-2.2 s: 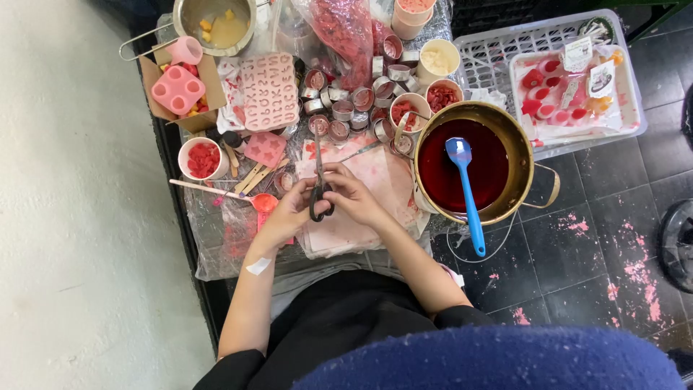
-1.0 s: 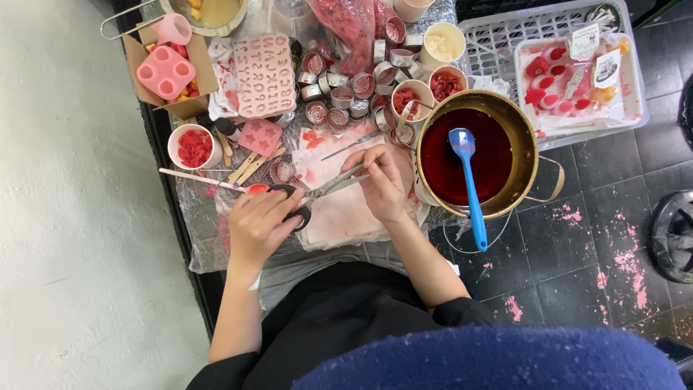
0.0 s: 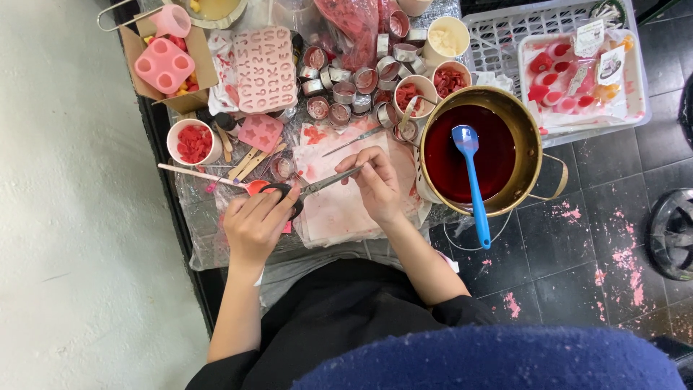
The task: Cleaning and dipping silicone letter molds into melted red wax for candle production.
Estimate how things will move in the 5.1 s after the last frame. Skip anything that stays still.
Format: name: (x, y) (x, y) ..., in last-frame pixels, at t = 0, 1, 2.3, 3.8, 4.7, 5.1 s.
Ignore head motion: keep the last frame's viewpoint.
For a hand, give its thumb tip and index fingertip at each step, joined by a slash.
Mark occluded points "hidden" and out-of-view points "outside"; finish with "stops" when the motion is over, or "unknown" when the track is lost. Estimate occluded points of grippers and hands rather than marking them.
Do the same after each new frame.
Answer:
black-handled scissors: (305, 191) (249, 184) (233, 169) stops
left hand: (290, 204)/(295, 185) (250, 196)/(246, 181) (317, 201)/(312, 196) (310, 210)/(314, 206) (446, 143)/(452, 133) (345, 201)/(348, 195)
right hand: (367, 166)/(362, 164) (367, 157)/(365, 165) (350, 174)/(347, 157) (346, 174)/(347, 155) (517, 157)/(536, 151) (499, 164)/(505, 162)

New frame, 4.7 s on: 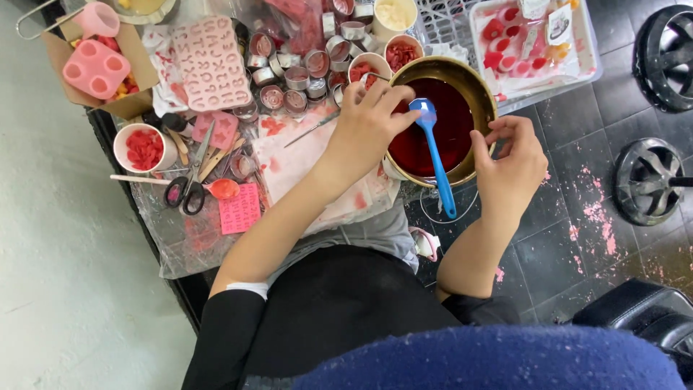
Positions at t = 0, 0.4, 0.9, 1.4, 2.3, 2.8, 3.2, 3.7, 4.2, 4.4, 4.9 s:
left hand: (404, 127)/(408, 116) (312, 197)/(315, 190) (315, 224)/(310, 223) (317, 231)/(315, 230) (300, 222)/(298, 215) (315, 234)/(314, 229) (292, 210)/(264, 175) (288, 192)/(259, 165) (271, 163)/(266, 159) (270, 148)/(267, 148) (270, 144)/(266, 143)
right hand: (476, 133)/(494, 126) (459, 143)/(465, 140) (365, 184)/(364, 177) (323, 175)/(319, 164) (318, 176)/(318, 169) (318, 173)/(318, 167) (317, 175)/(320, 168) (319, 177)/(320, 170) stops

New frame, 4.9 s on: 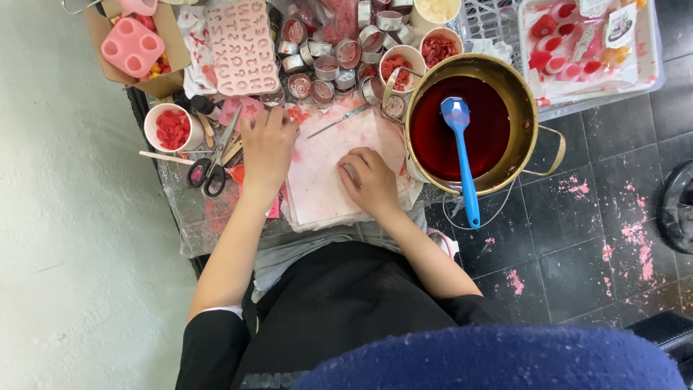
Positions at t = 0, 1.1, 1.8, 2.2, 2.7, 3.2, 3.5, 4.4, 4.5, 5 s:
left hand: (296, 130)/(292, 130) (304, 121)/(303, 116) (297, 136)/(292, 125) (440, 120)/(430, 114) (334, 131)/(333, 123) (299, 162)/(296, 156) (311, 132)/(309, 127) (315, 129)/(311, 127) (315, 128)/(310, 128) (326, 117)/(323, 120)
right hand: (341, 170)/(344, 165) (306, 195)/(307, 189) (307, 195)/(306, 189) (319, 195)/(316, 185) (309, 197)/(311, 195) (326, 168)/(329, 164) stops

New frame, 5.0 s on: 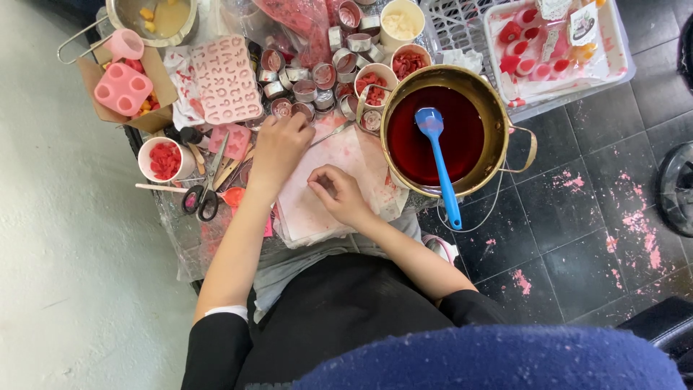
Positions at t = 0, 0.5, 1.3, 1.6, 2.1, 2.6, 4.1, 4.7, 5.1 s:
left hand: (308, 135)/(305, 138) (306, 136)/(306, 135) (306, 137)/(308, 135) (366, 97)/(362, 89) (409, 119)/(417, 115) (306, 145)/(306, 140) (281, 163)/(281, 158) (286, 153)/(282, 148) (408, 130)/(398, 121)

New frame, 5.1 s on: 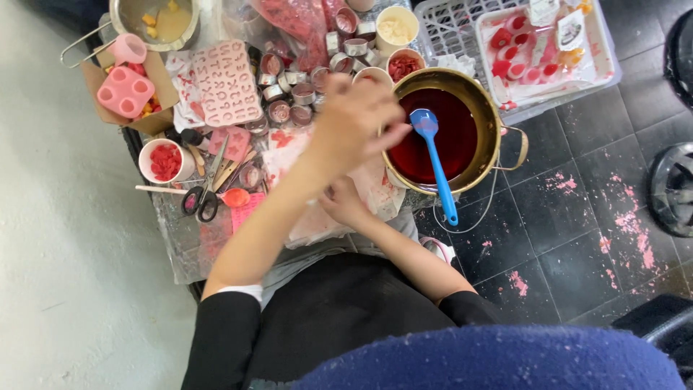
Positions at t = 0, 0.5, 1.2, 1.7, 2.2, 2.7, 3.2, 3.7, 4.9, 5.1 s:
blue silicone spatula: (437, 165) (437, 165) (437, 165) (437, 165) (437, 165) (448, 172) (465, 172) (468, 174) (490, 169) (482, 189)
left hand: (405, 127)/(396, 119) (299, 151)/(303, 141) (329, 191)/(323, 162) (329, 185)/(315, 148) (349, 174)/(339, 137) (383, 138)/(381, 113) (380, 159)/(369, 140) (383, 163)/(369, 135) (384, 165)/(370, 136) (382, 162)/(375, 133)
right hand: (317, 192)/(316, 185) (324, 172)/(323, 167) (348, 192)/(344, 181) (349, 193)/(345, 181) (376, 226)/(371, 221) (447, 203)/(458, 182) (483, 190)/(479, 187) (484, 187)/(481, 193) (524, 181)/(501, 188) (515, 198)/(496, 205)

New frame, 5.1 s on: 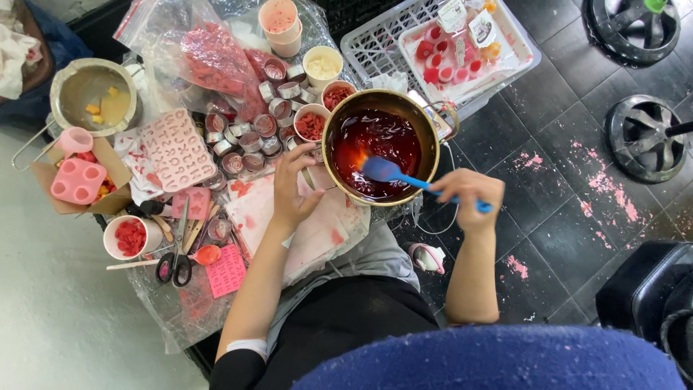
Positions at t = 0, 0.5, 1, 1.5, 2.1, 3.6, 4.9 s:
brass pot of red wax: (381, 148) (377, 147) (316, 191) (285, 220) (269, 224) (262, 229) (258, 228)
blue silicone spatula: (422, 185) (415, 188) (368, 213) (332, 219) (316, 221) (317, 242) (306, 233)
left hand: (326, 185)/(312, 161) (312, 179)/(320, 167) (248, 228)/(257, 218) (225, 261)/(235, 250) (187, 264)/(188, 259) (180, 275)/(189, 264) (173, 275)/(173, 274)
right hand: (449, 187)/(438, 197) (443, 188)/(430, 200) (395, 216)/(386, 222) (339, 223)/(340, 230) (325, 226)/(327, 232) (319, 250)/(326, 248) (308, 252)/(318, 247)

